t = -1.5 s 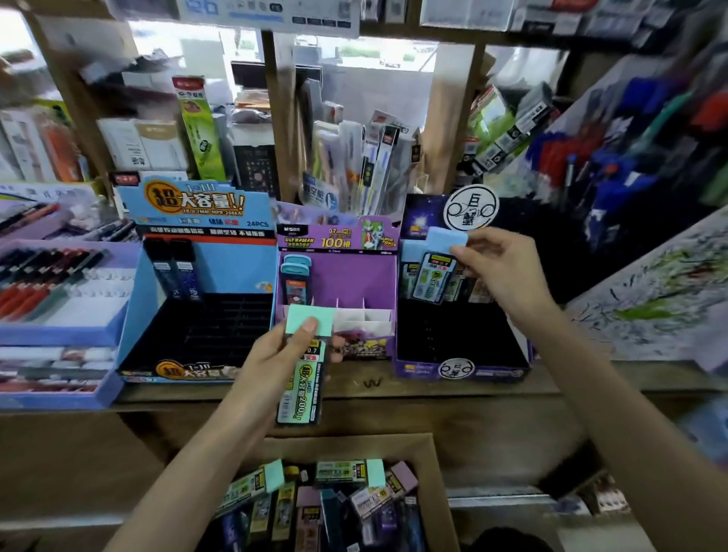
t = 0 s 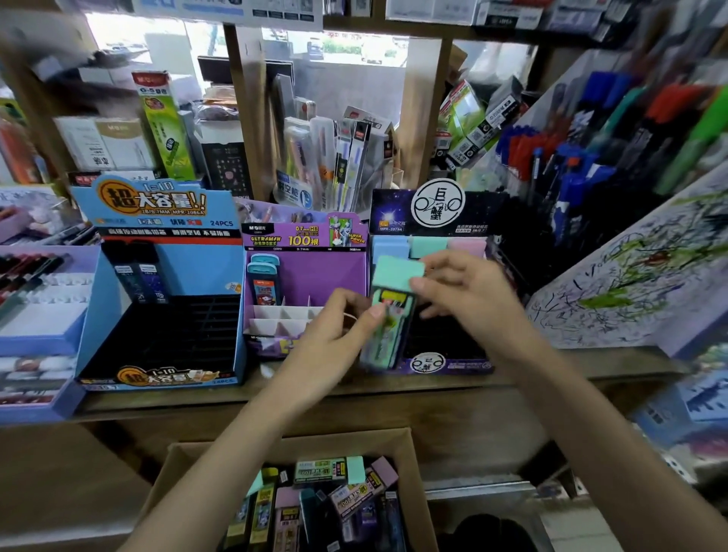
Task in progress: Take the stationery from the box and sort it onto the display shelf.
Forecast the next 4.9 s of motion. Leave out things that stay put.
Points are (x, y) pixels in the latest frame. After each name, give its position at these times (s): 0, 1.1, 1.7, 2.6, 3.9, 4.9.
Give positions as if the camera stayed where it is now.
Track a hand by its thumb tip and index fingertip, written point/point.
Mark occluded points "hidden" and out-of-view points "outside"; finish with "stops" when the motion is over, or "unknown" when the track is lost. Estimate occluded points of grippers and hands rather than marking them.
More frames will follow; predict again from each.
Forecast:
green-capped pencil lead case: (389, 312) (425, 271) stops
pink-capped pencil lead case: hidden hidden outside outside (300, 508) (315, 478)
pink-capped pencil lead case: hidden hidden hidden hidden outside (278, 473)
green-capped pencil lead case: hidden hidden outside outside (260, 503) (229, 488)
left hand: (383, 309)/(373, 315) (370, 337)/(356, 314) (253, 524)/(249, 500) outside (282, 475)/(284, 471) (289, 496)/(296, 459)
right hand: (409, 283)/(414, 273) (438, 255)/(447, 263) (355, 483)/(353, 477) outside (316, 468)/(309, 474) (336, 431)/(319, 425)

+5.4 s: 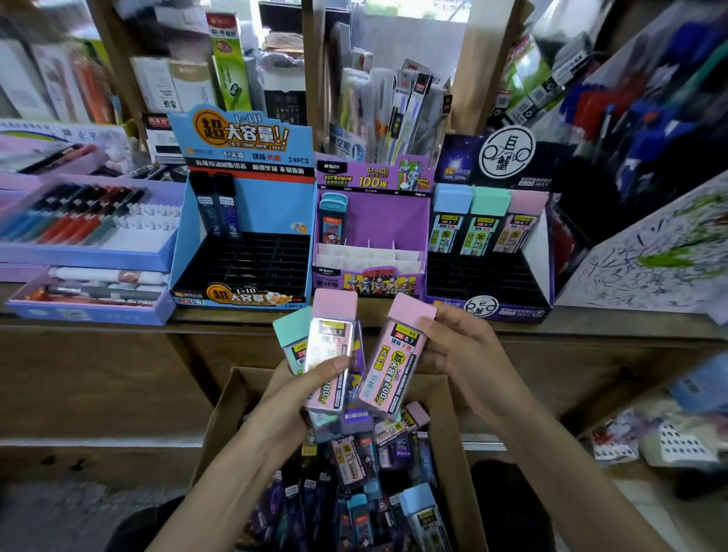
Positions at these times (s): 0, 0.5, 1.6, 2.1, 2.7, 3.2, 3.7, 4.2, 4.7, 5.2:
pink-capped pencil lead case: (395, 354) (543, 210) (528, 222) (525, 215) (525, 215) hidden hidden hidden hidden hidden
pink-capped pencil lead case: (330, 351) (380, 280) (399, 269) (387, 262) (395, 247) (531, 215) (524, 231) stops
green-capped pencil lead case: (298, 353) (355, 271) (384, 257) (348, 267) (298, 267) (359, 254) (389, 256) (407, 257) (372, 254) (261, 263)
purple cartoon lead case: (357, 393) (406, 319) (422, 311) (388, 328) (343, 284) (390, 280) (412, 284) (427, 283) (399, 285) (372, 195)
left hand: (347, 365)/(345, 338) (401, 296)/(388, 275) (418, 283)/(406, 262) (381, 275)/(379, 264) (337, 264)/(331, 249) (388, 257)/(377, 244) (414, 262)/(401, 249) (431, 259)/(411, 250) (400, 258)/(389, 243) (288, 247)/(289, 248)
right hand: (420, 320)/(404, 313) (566, 196)/(566, 188) (520, 195)/(516, 187) (391, 236)/(391, 232) (404, 222)/(400, 209) (542, 208)/(546, 193) (531, 224)/(532, 212) (544, 211)/(545, 197) (404, 228)/(402, 227) (382, 164)/(387, 157)

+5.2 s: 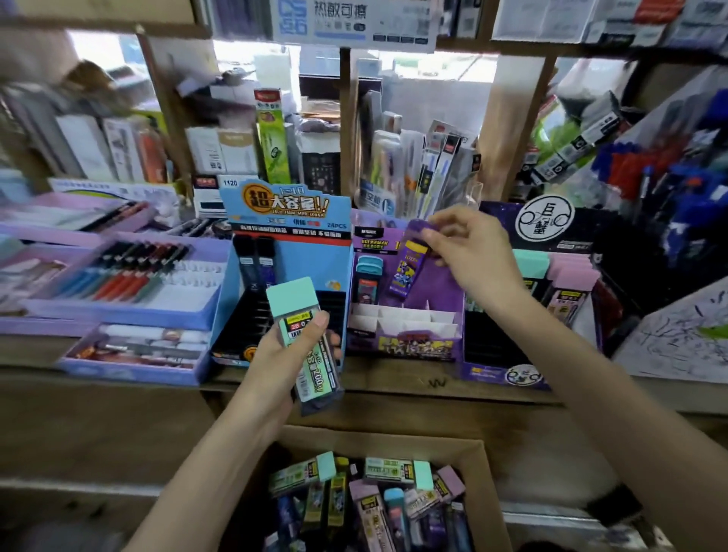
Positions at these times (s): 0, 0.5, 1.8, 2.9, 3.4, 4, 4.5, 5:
green-capped pencil lead case: (305, 343) (301, 350) (550, 262) (524, 287) stops
purple cartoon lead case: (409, 262) (391, 291) stops
blue and red cartoon lead case: hidden hidden (404, 352) (422, 356) (435, 362) (333, 279) (409, 243) (422, 271)
blue and red cartoon lead case: hidden hidden hidden hidden hidden (277, 354) (284, 344) (306, 348)
left hand: (328, 318)/(327, 316) (320, 326)/(327, 323) (412, 303)/(422, 316) (436, 311)/(445, 321) (453, 324)/(454, 320) (275, 308)/(281, 310) (274, 299)/(292, 301) (304, 302)/(315, 308)
right hand: (420, 232)/(425, 228) (394, 273)/(396, 270) (566, 235)/(574, 228) (538, 273)/(542, 263) (444, 338)/(449, 322) (348, 260)/(353, 253) (413, 224)/(413, 213) (426, 258)/(426, 246)

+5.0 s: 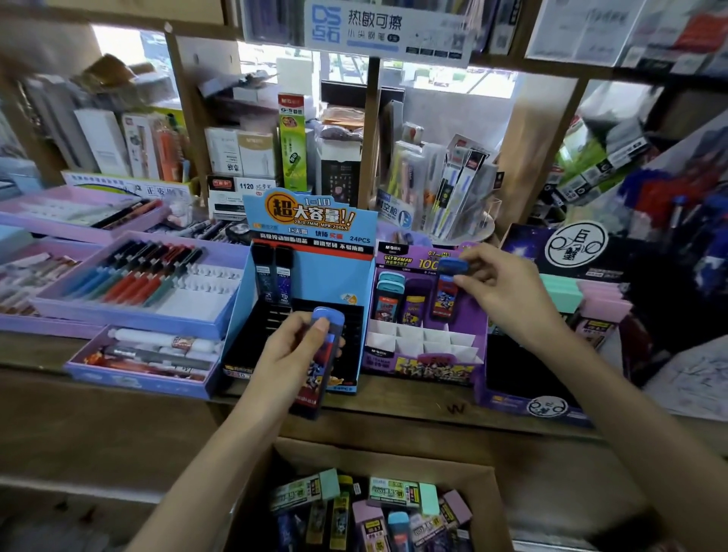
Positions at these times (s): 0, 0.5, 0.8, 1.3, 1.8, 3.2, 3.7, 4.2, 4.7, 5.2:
blue and red cartoon lead case: (446, 291) (439, 308) (444, 312) hidden hidden hidden hidden hidden hidden hidden
blue and red cartoon lead case: (317, 362) (347, 363) (378, 361) (460, 297) (449, 303) (440, 310) stops
pink-capped pencil lead case: (372, 528) (372, 528) (372, 528) (372, 528) (372, 528) (372, 528) outside outside (415, 530) (409, 500)
teal cartoon lead case: (400, 532) (400, 532) (400, 532) (400, 532) (400, 532) (400, 532) (403, 544) outside outside (391, 517)
yellow lead case: (316, 522) (316, 522) (316, 522) (316, 522) (316, 522) (316, 522) outside outside (352, 537) (379, 491)
slim black-capped purple lead tube: hidden hidden hidden hidden hidden hidden hidden outside outside (356, 526)
left hand: (325, 319)/(336, 326) (359, 323)/(370, 325) (393, 323)/(402, 325) (418, 339)/(411, 319) (399, 372)/(408, 343) outside/(330, 531) (333, 551)/(306, 537) outside (354, 550)/(350, 542) (385, 507)/(383, 492)
right hand: (451, 278)/(452, 266) (444, 301)/(442, 286) (442, 295)/(440, 282) (486, 267)/(485, 262) (468, 279)/(462, 271) (371, 541)/(414, 516) outside/(404, 547) outside (405, 544)/(409, 519) (402, 510)/(395, 493)

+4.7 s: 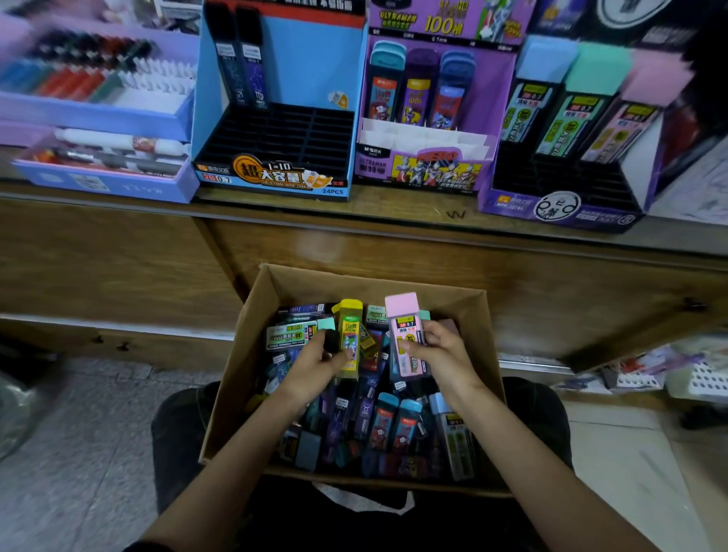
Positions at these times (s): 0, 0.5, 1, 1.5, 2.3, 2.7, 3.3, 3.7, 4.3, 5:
pink-capped pencil lead case: (407, 335) (403, 305) (417, 275) (497, 170) (640, 106) (643, 110) (632, 121) (638, 124) stops
teal cartoon lead case: (394, 359) (385, 314) (397, 284) (439, 187) (530, 145) (535, 143) (552, 135) (547, 132) (470, 45) (386, 53)
yellow lead case: (349, 339) (374, 297) (390, 254) (429, 138) (520, 86) (527, 81) (549, 66) (540, 70) (367, 113) (314, 119)
slim black-capped purple lead tube: (330, 351) (352, 326) (362, 309) (392, 223) (465, 178) (472, 177) (487, 173) (480, 168) (337, 165) (287, 170)
left hand: (352, 349)/(348, 344) (379, 309)/(378, 302) (412, 291)/(405, 275) (437, 181)/(433, 176) (524, 135)/(509, 143) (524, 134)/(522, 135) (540, 125)/(548, 122) (541, 120)/(540, 112) (372, 107)/(383, 120) (316, 110)/(334, 130)
right hand: (398, 344)/(402, 327) (395, 311)/(389, 300) (438, 248)/(423, 250) (529, 142)/(521, 145) (655, 92)/(667, 67) (670, 87)/(687, 55) (672, 86)/(681, 72) (566, 78)/(554, 91) (492, 9)/(497, 12) (387, 32)/(394, 5)

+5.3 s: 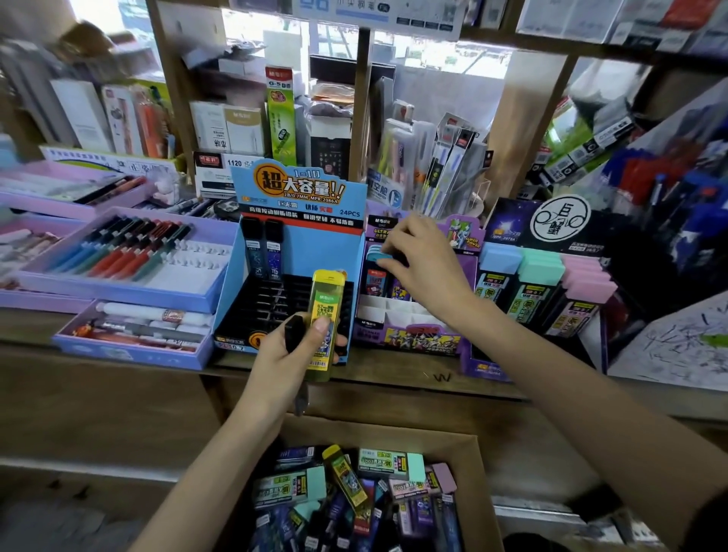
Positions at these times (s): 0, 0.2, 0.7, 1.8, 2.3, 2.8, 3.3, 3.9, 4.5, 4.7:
yellow lead case: (323, 324) (331, 322) (423, 293) (458, 295) stops
slim black-capped purple lead tube: (297, 363) (304, 362) (353, 364) (377, 339) (318, 263) (298, 249) (292, 254) stops
left hand: (326, 318)/(338, 329) (334, 317)/(345, 325) (365, 308)/(388, 324) (385, 320)/(386, 299) (272, 290)/(258, 266) (235, 328)/(210, 294) (232, 327)/(211, 317) (239, 343)/(227, 322) outside/(326, 529) outside/(324, 549)
right hand: (379, 257)/(388, 248) (387, 247)/(386, 238) (436, 269)/(438, 261) (445, 262)/(441, 258) (324, 221)/(323, 217) (295, 228)/(293, 220) (291, 229)/(294, 218) (335, 307)/(327, 297) outside/(420, 547) outside/(399, 549)

